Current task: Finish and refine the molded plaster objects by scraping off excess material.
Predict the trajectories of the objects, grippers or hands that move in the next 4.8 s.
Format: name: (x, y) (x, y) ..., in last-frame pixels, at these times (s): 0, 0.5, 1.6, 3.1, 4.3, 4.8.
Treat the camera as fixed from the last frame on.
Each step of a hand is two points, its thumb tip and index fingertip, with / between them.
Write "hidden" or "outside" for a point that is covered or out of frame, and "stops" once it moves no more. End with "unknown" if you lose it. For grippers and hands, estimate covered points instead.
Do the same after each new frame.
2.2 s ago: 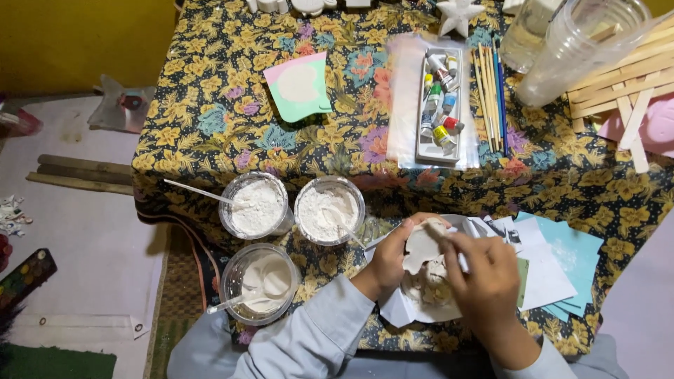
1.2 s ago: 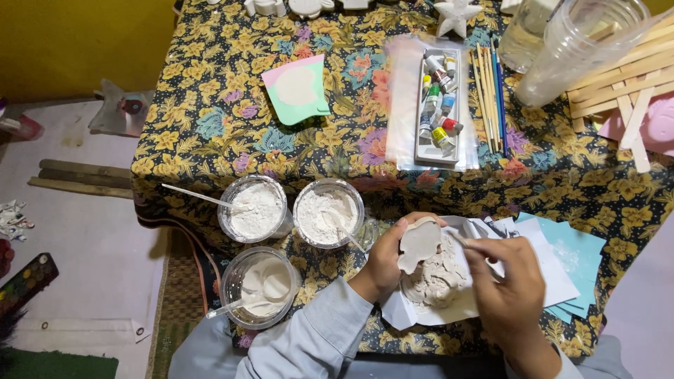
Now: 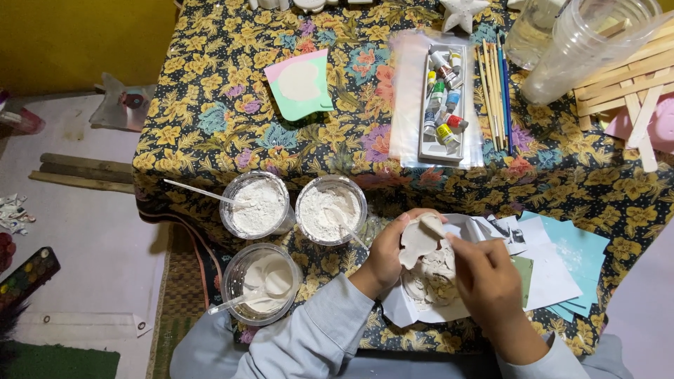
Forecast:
white plaster fish-shaped cast: (419, 240) (416, 237) (412, 230) stops
wooden craft stick scraper: (435, 231) (431, 231) (411, 248) (411, 251) (404, 254) (418, 243)
left hand: (406, 216)/(441, 218) (402, 213)/(435, 214) (395, 208)/(429, 211) (391, 202)/(427, 203) stops
right hand: (456, 252)/(452, 237) (456, 254)/(456, 239) (429, 266)/(430, 254) (433, 269)/(430, 257) (432, 270)/(425, 259) (440, 261)/(438, 249)

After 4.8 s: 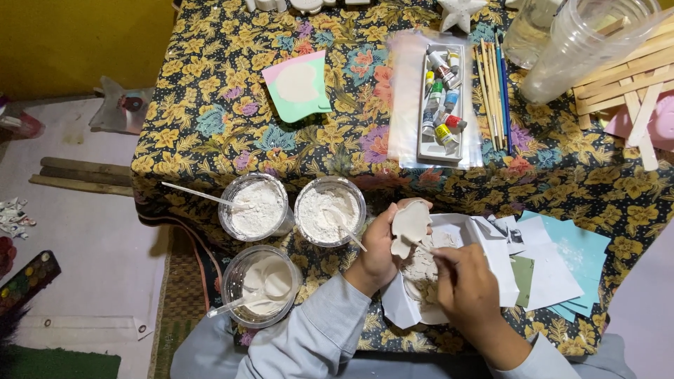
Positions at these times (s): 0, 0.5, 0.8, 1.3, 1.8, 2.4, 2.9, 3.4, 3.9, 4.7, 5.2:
wooden craft stick scraper: (418, 244) (424, 241) (429, 237) (416, 243) (404, 253) (423, 239) (422, 240) (428, 234) (413, 247) (407, 253) (399, 253)
right hand: (440, 263)/(438, 250) (444, 258)/(444, 246) (447, 255)/(448, 243) (439, 264)/(433, 251) (426, 270)/(421, 259) (443, 256)/(441, 246) (441, 256)/(444, 245) (449, 251)/(445, 243) (436, 263)/(430, 251) (423, 270)/(425, 258) (417, 274)/(418, 258)

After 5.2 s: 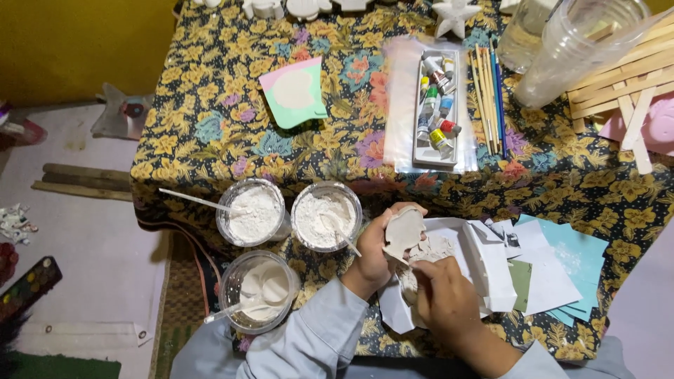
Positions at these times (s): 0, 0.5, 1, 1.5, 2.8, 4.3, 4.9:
wooden craft stick scraper: (398, 258) (405, 255) (413, 246) (423, 240) (407, 252) (425, 238) (426, 236)
right hand: (416, 279)/(417, 264) (421, 272)/(422, 262) (431, 265)/(430, 253) (439, 257)/(440, 246) (428, 268)/(424, 257) (445, 259)/(445, 245) (445, 254)/(444, 244)

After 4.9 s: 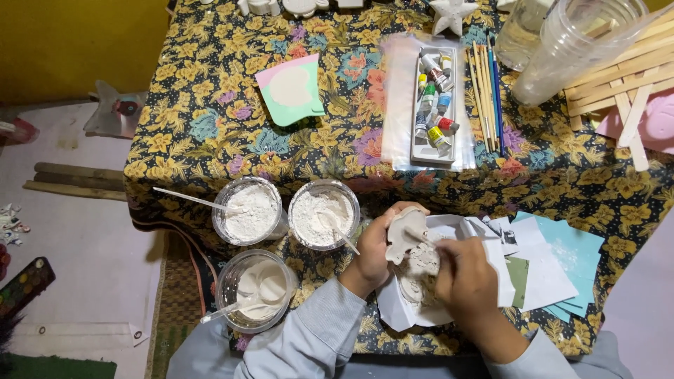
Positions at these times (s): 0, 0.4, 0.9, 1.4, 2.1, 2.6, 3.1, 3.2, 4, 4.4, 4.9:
white plaster fish-shaped cast: (405, 233) (405, 232) (407, 235) (406, 234) (418, 240) (432, 250) (434, 253) (434, 253) (416, 237) stops
wooden craft stick scraper: (423, 237) (422, 237) (430, 230) (441, 222) (477, 220) (469, 238) (476, 238) (477, 239) (438, 230) (425, 232) (412, 240)
left hand: (393, 213)/(420, 210) (392, 211)/(420, 210) (394, 213)/(421, 212) (392, 208)/(424, 211) (406, 215)/(441, 219) (423, 233)/(455, 232) (425, 236)/(457, 234) (426, 239)/(458, 233) (396, 217)/(428, 211) stops
right hand: (442, 254)/(441, 245) (440, 257)/(441, 245) (451, 248)/(450, 240) (457, 241)/(459, 233) (483, 233)/(457, 216) (451, 240)/(446, 231) (456, 238)/(450, 231) (459, 239)/(451, 230) (450, 248)/(452, 239) (442, 255)/(441, 244) (431, 258)/(433, 247)

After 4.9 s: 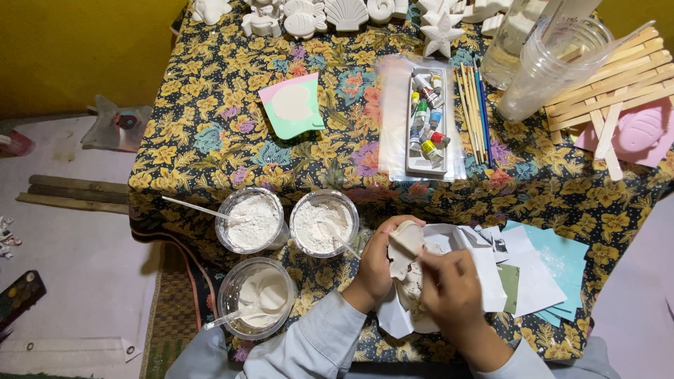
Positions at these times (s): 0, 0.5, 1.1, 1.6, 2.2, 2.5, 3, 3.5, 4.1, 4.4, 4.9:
white plaster fish-shaped cast: (405, 247) (404, 247) (403, 247) (404, 248) (402, 248) (402, 248) (400, 248) (400, 249) (398, 248) (399, 249) (413, 261)
wooden craft stick scraper: (404, 249) (401, 252) (411, 240) (411, 241) (421, 235) (404, 247) (404, 245) (404, 246) (402, 247) (410, 242) (460, 227)
left hand: (390, 230)/(419, 225) (387, 228)/(418, 225) (388, 228)/(416, 226) (388, 227)/(417, 227) (388, 229)/(415, 226) (388, 228)/(416, 227) (386, 228)/(414, 227) (386, 229)/(415, 228) (384, 229)/(412, 227) (385, 228)/(414, 229) (406, 238)/(426, 223)
right hand: (423, 267)/(424, 256) (420, 274)/(418, 260) (433, 261)/(431, 256) (435, 263)/(429, 256) (436, 257)/(435, 251) (424, 266)/(421, 261) (422, 267)/(420, 260) (425, 269)/(422, 261) (427, 270)/(418, 257) (433, 260)/(431, 250) (466, 244)/(458, 237)

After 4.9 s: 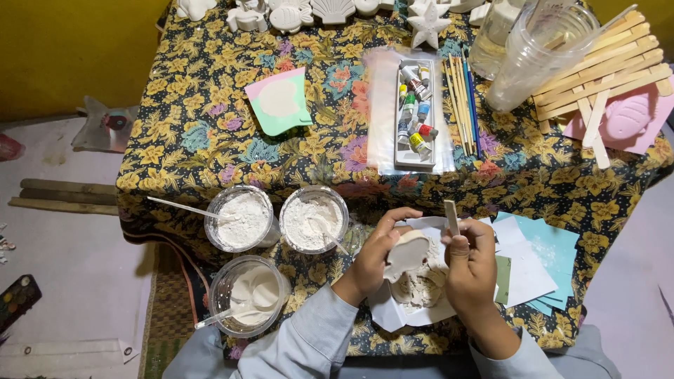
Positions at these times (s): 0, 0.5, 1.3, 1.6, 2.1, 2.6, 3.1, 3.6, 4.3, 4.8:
white plaster fish-shaped cast: (406, 254) (434, 241) (393, 244) (389, 240) (390, 238) (388, 238) (388, 243) stops
wooden craft stick scraper: (452, 218) (481, 216) (418, 258) (410, 258) (416, 250) (410, 251) (404, 255) stops
left hand: (398, 231)/(419, 215) (402, 261)/(418, 214) (370, 223)/(405, 237) (363, 225)/(397, 228) (366, 231)/(396, 224) (371, 232)/(389, 220) (369, 236)/(382, 220) (368, 240)/(384, 224) stops
right hand: (458, 235)/(450, 228) (460, 228)/(451, 242) (430, 280)/(431, 265) (422, 281)/(424, 267) (425, 272)/(431, 259) (420, 272)/(423, 262) (414, 276)/(418, 265) (412, 277)/(416, 267) (409, 275)/(413, 265) (409, 271)/(412, 264)

